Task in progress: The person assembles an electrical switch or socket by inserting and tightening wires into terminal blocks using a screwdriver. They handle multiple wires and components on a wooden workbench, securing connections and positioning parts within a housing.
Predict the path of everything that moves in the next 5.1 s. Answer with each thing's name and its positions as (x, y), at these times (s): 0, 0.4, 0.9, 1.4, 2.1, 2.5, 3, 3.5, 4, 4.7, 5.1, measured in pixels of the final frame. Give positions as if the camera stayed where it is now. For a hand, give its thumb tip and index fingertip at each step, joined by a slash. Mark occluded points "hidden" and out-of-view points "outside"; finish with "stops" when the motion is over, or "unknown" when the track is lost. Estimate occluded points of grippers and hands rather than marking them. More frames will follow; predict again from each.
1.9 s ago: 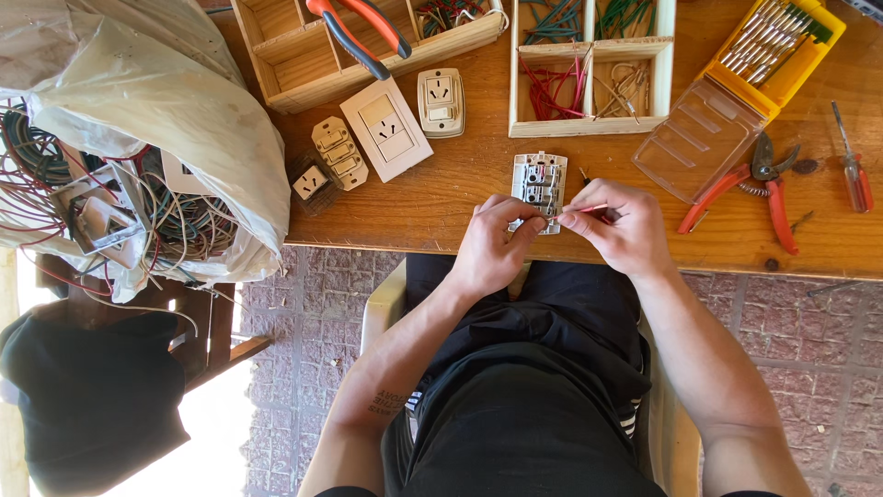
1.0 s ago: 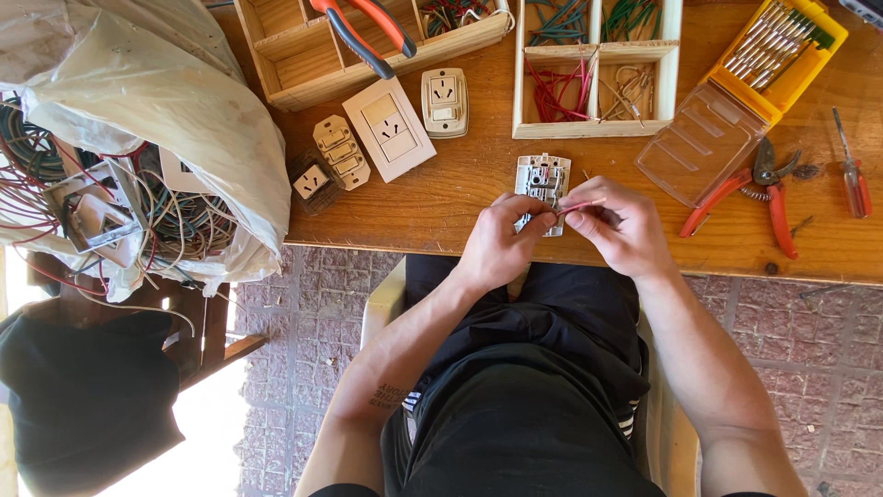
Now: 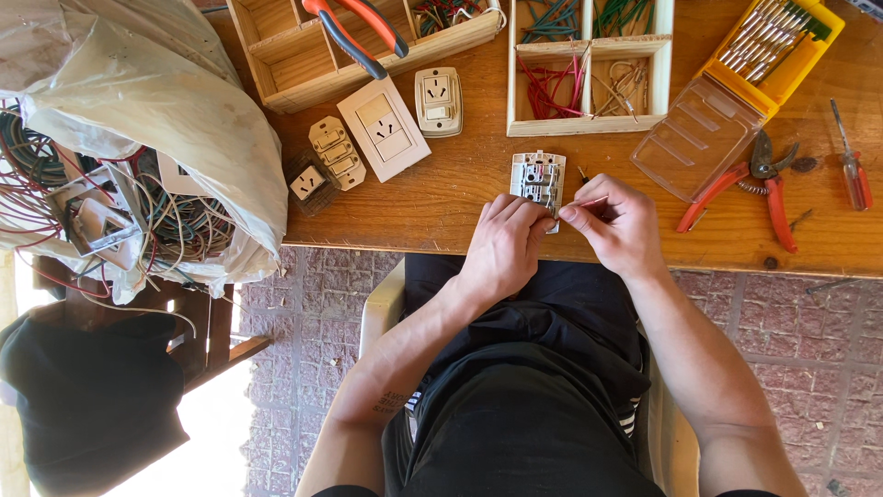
short red wire: (577, 207) (569, 207) (559, 188) (550, 184) (549, 179) (551, 182) (549, 194) (553, 189) (565, 197) (570, 201) (571, 202)
left hand: (550, 220)/(547, 222) (542, 224)/(534, 223) (493, 195)/(486, 205) (528, 225)/(520, 187) (529, 224)/(522, 187) (529, 225)/(521, 187) (528, 224)/(521, 187) (528, 223)/(521, 187) (540, 216)/(540, 206) (545, 222)/(542, 218) (544, 224)/(541, 223)
right hand: (559, 206)/(571, 210) (552, 205)/(565, 209) (548, 183)/(558, 188) (541, 180)/(554, 187) (537, 185)/(543, 186) (537, 185)/(544, 182) (540, 198)/(536, 191) (548, 193)/(545, 193) (554, 199)/(549, 202) (553, 202)/(551, 204) (553, 207)/(551, 209)

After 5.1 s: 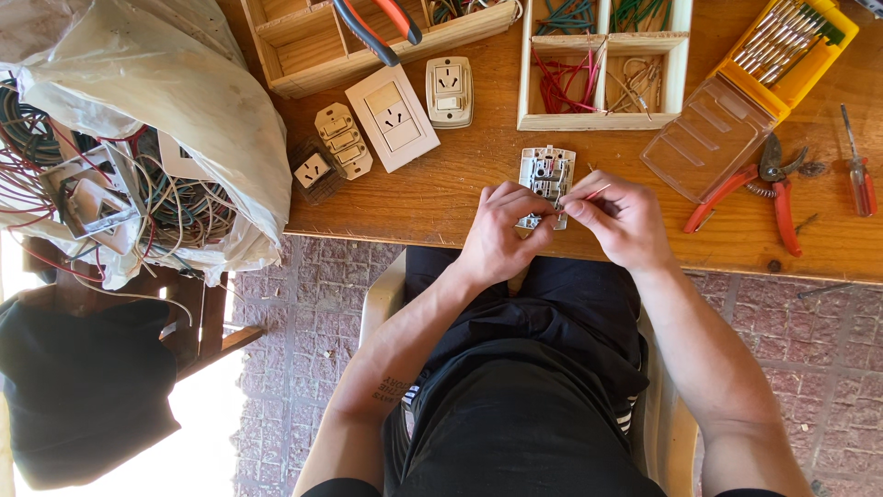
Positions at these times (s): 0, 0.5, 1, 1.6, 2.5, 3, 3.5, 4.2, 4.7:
short red wire: (582, 197) (577, 197) (582, 189) (581, 194) (566, 186) (563, 195) (558, 187) stops
left hand: (555, 219)/(551, 218) (552, 217)/(550, 215) (541, 217)/(540, 213) (551, 214)/(554, 213) (536, 209)/(533, 208) (536, 202)/(534, 205) (532, 199)/(534, 189) (541, 222)/(532, 177) (537, 224)/(531, 178)
right hand: (564, 202)/(562, 203) (560, 197)/(565, 199) (559, 195)/(564, 199) (565, 197)/(569, 200) (545, 188)/(559, 196) (542, 190)/(551, 192) (557, 184)/(558, 182) (555, 190)/(555, 195) (559, 195)/(556, 196)

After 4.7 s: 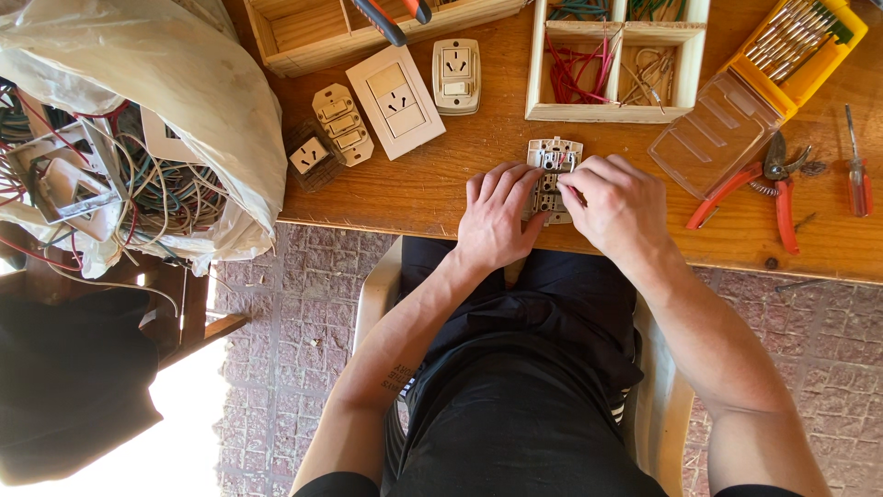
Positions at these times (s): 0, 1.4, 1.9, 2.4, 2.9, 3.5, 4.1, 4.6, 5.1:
left hand: (543, 217)/(541, 170) (544, 218)/(541, 169) (544, 217)/(542, 170) (545, 217)/(543, 170) (545, 218)/(542, 171) (547, 217)/(544, 171) (543, 220)/(542, 172) (545, 198)/(552, 175) (560, 188)/(561, 181)
right hand: (568, 188)/(566, 188) (571, 192)/(566, 190) (569, 183)/(565, 184) (575, 192)/(570, 184) (570, 182)/(564, 185) (566, 188)/(563, 186) (559, 188)/(564, 188) (594, 196)/(601, 178) (621, 203)/(626, 190)

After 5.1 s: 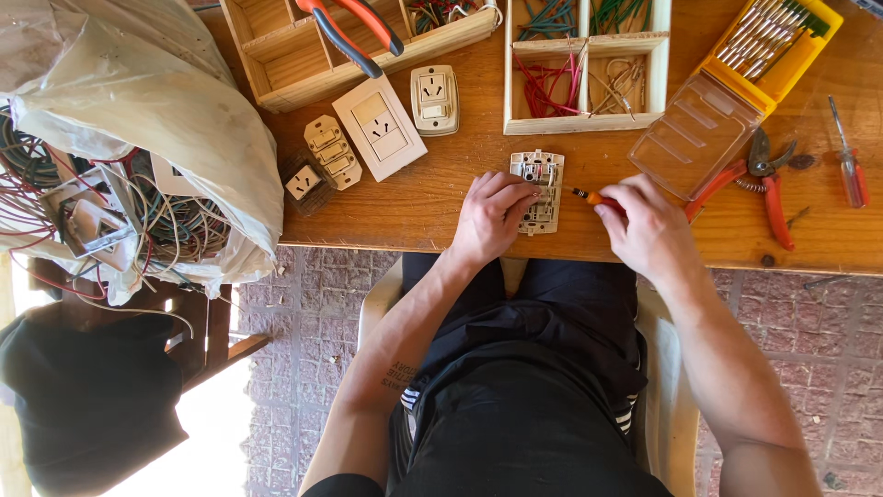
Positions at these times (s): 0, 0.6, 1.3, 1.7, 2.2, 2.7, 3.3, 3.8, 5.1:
small screwdriver with red-orange handle: (599, 200) (587, 203) (586, 201) (582, 198) (580, 197) (583, 194) (581, 193) stops
right hand: (602, 208)/(606, 195) (588, 208)/(586, 197) (585, 213)/(590, 189) (585, 198)/(585, 194) (586, 196)/(588, 195) (584, 214)/(592, 180) (580, 200)/(581, 189) (582, 200)/(581, 190) (576, 207)/(581, 186)

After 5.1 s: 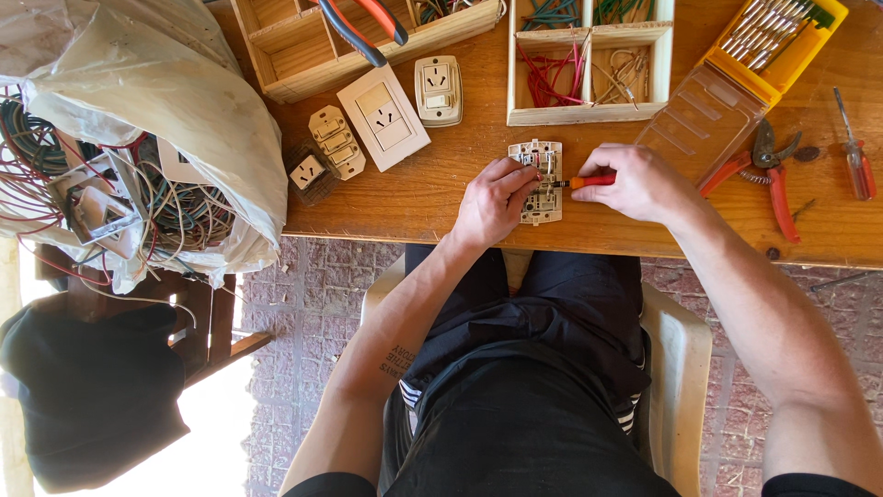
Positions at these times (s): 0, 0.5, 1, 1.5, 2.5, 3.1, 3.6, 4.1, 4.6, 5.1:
small screwdriver with red-orange handle: (581, 181) (572, 184) (578, 184) (576, 184) (564, 186) (563, 186) (560, 182) stops
left hand: (536, 179)/(541, 174) (535, 180)/(540, 174) (536, 179)/(541, 174) (537, 180)/(541, 174) (537, 181)/(542, 175) (532, 178)/(537, 172) (542, 53)/(552, 62) (546, 81)/(546, 89) (561, 25)/(556, 27) (547, 85)/(556, 52)
right hand: (577, 200)/(583, 179) (570, 179)/(578, 195) (572, 205)/(582, 185) (560, 204)/(573, 179) (563, 183)/(572, 199) (561, 182)/(572, 209) (554, 182)/(569, 211) (551, 179)/(571, 209) (551, 179)/(571, 210) (551, 178)/(579, 207)

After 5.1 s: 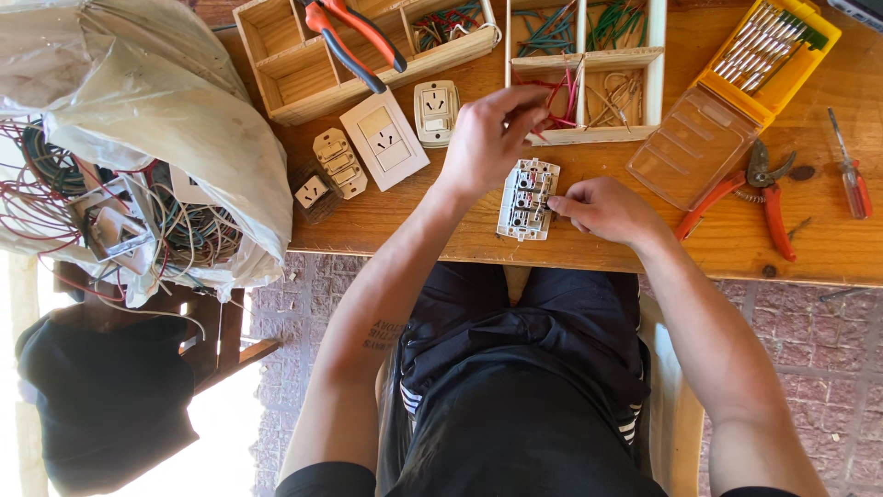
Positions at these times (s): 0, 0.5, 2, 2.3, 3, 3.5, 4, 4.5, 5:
small screwdriver with red-orange handle: (552, 206) (567, 209) (587, 207) stops
short red wire: (538, 135) (481, 211) (514, 247) (527, 241) (531, 244) (536, 244) (531, 243) stops
left hand: (541, 113)/(548, 82) (490, 210)/(502, 194) (522, 244)/(519, 232) (518, 248)/(523, 243) (522, 243)/(520, 242) (525, 251)/(525, 248) (517, 247)/(518, 244) stops
right hand: (547, 199)/(575, 227) (553, 217)/(560, 202) (531, 242)/(531, 240) (538, 237)/(538, 236) (545, 247)/(540, 230) (543, 244)/(548, 252) (543, 250)/(547, 237) (542, 252)/(548, 252) (532, 255)/(541, 241)

